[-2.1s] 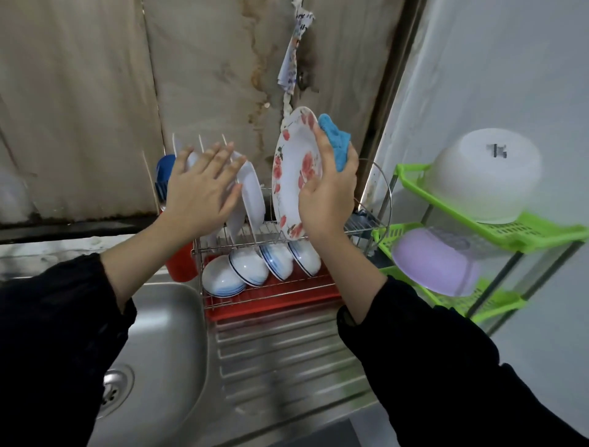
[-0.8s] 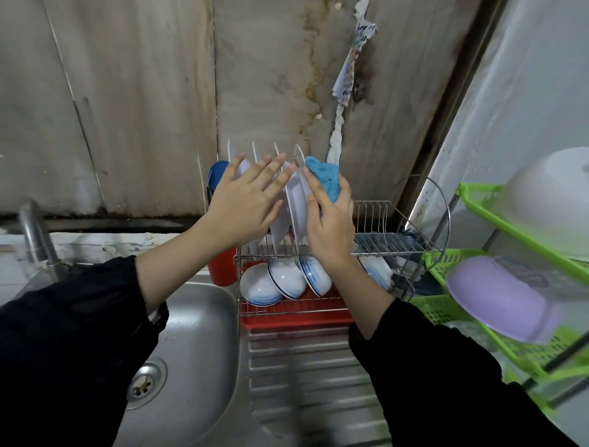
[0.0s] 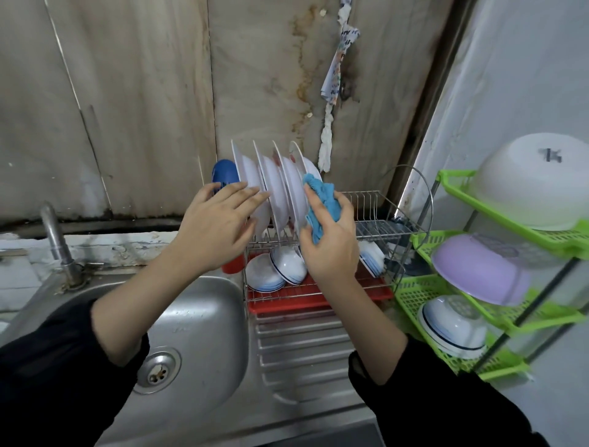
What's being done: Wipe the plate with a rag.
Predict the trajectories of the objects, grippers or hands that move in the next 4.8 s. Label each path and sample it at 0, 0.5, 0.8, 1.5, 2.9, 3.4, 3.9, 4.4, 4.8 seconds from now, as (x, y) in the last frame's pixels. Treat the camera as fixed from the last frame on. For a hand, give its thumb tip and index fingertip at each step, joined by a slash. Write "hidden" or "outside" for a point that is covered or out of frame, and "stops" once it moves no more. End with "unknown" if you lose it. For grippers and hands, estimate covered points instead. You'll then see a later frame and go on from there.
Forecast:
blue rag: (321, 203) (232, 287) (117, 334) outside outside outside outside outside outside
left hand: (253, 218)/(260, 197) (163, 304)/(179, 289) (31, 357)/(61, 334) outside outside outside outside outside outside
right hand: (306, 226)/(307, 187) (231, 312)/(221, 268) (117, 356)/(107, 307) outside outside outside outside outside outside

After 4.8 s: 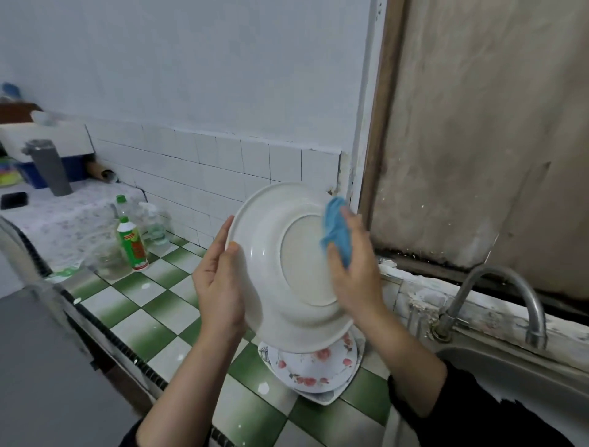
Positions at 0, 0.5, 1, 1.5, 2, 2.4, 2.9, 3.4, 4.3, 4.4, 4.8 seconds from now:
blue rag: (336, 230) (279, 284) (346, 238) (320, 224) (286, 219) (319, 220) (344, 264) (384, 233) (250, 291) (272, 275) (244, 285)
cream plate with orange flowers: (294, 267) (294, 260) (279, 259) (291, 274) (295, 262) (283, 263) (266, 234) (297, 252) (279, 281) (271, 278) (275, 275)
left hand: (234, 244)/(234, 218) (223, 241)/(229, 219) (199, 231)/(201, 209) (227, 236)/(230, 218) (226, 227)/(230, 207) (214, 231)/(213, 205) (168, 218)/(170, 195) (217, 267)/(238, 265) (214, 252)/(217, 229) (200, 255)/(200, 231) (195, 250)/(192, 219)
right hand: (332, 237)/(342, 204) (259, 302)/(244, 271) (346, 239)/(351, 207) (320, 219)/(316, 186) (273, 227)/(269, 186) (313, 225)/(323, 188) (335, 266)/(344, 236) (397, 191)/(385, 211) (235, 312)/(231, 259) (266, 289)/(262, 244) (238, 306)/(234, 256)

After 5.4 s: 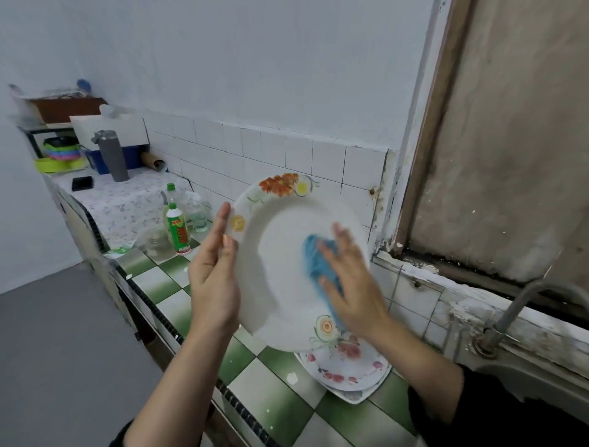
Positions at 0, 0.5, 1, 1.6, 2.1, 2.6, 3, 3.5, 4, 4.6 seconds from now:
blue rag: (321, 267) (334, 212) (322, 289) (310, 292) (313, 304) (321, 300) (298, 308) (291, 294) (304, 248) (426, 302)
cream plate with orange flowers: (297, 263) (334, 294) (299, 276) (278, 277) (289, 285) (313, 302) (325, 302) (320, 286) (340, 300) (314, 289)
left hand: (230, 233)/(224, 202) (273, 247)/(288, 230) (226, 250)/(227, 225) (218, 254)/(216, 221) (236, 257)/(234, 225) (257, 261)/(261, 236) (267, 255)/(270, 231) (272, 245)/(276, 221) (286, 256)/(291, 230) (242, 246)/(247, 230)
right hand: (321, 269)/(325, 231) (336, 199)/(356, 174) (323, 299)/(317, 269) (308, 300)/(317, 262) (310, 310)/(322, 266) (314, 308)/(329, 265) (297, 316)/(300, 270) (281, 307)/(298, 262) (298, 256)/(325, 218) (421, 284)/(461, 259)

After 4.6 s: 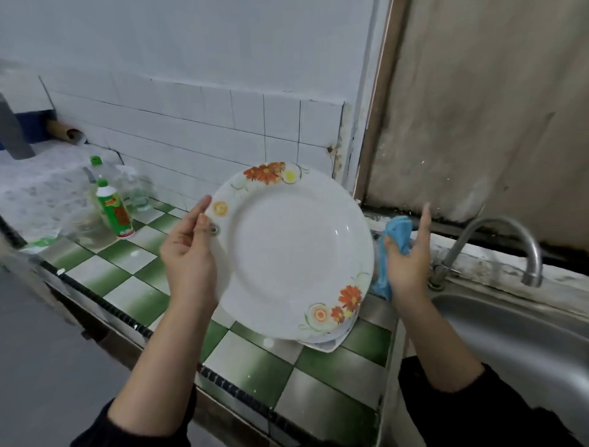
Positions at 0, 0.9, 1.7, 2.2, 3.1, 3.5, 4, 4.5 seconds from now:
blue rag: (392, 249) outside hidden hidden hidden outside outside outside
cream plate with orange flowers: (289, 251) (549, 368) hidden hidden outside outside outside outside
left hand: (203, 215)/(206, 196) (432, 298)/(427, 272) outside outside outside outside outside outside
right hand: (387, 233)/(421, 204) outside unknown

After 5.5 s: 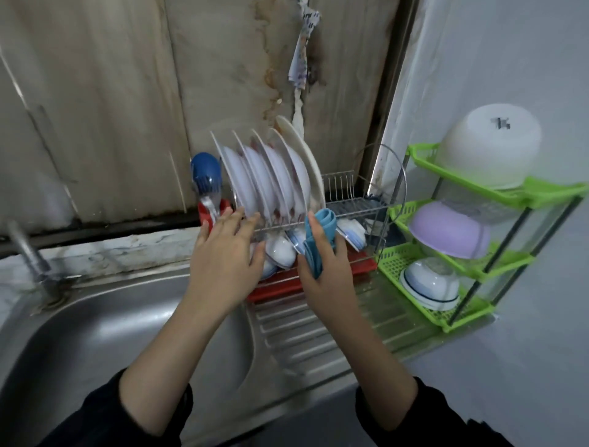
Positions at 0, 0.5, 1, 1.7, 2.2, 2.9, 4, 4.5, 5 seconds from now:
blue rag: (319, 238) (163, 333) outside outside outside outside outside outside outside
left hand: (262, 240)/(256, 208) (85, 366)/(81, 330) outside outside outside outside unknown
right hand: (300, 252)/(310, 211) (143, 357)/(140, 295) outside outside outside outside outside outside unknown

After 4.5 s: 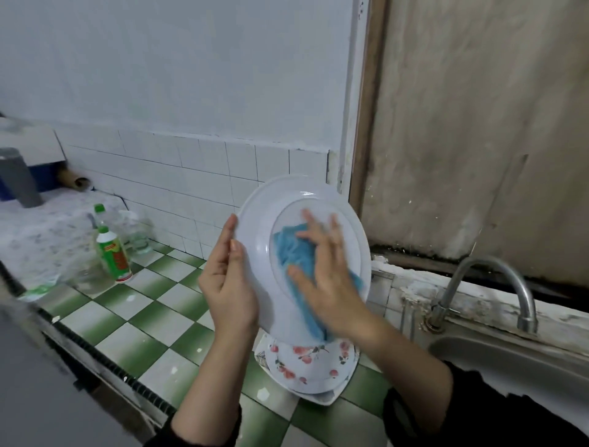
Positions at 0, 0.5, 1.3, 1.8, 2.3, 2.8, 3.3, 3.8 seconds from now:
blue rag: (302, 263) (280, 271) (370, 261) (318, 270) (329, 227) (270, 289) (356, 228) (358, 244)
white plate with pink roses: (302, 260) (308, 257) (292, 277) (269, 260) (275, 262) (256, 245) (275, 234) (286, 269)
left hand: (235, 240)/(229, 218) (224, 238)/(238, 218) (207, 249)/(216, 229) (188, 238)/(192, 215) (189, 240)/(189, 216) (165, 235)/(167, 214) (175, 231)/(202, 242) (221, 283)/(234, 261)
right hand: (288, 261)/(297, 223) (262, 281)/(253, 246) (361, 250)/(361, 237) (314, 263)/(312, 236) (323, 218)/(321, 189) (254, 309)/(244, 271) (361, 186)/(342, 198) (331, 208)/(331, 234)

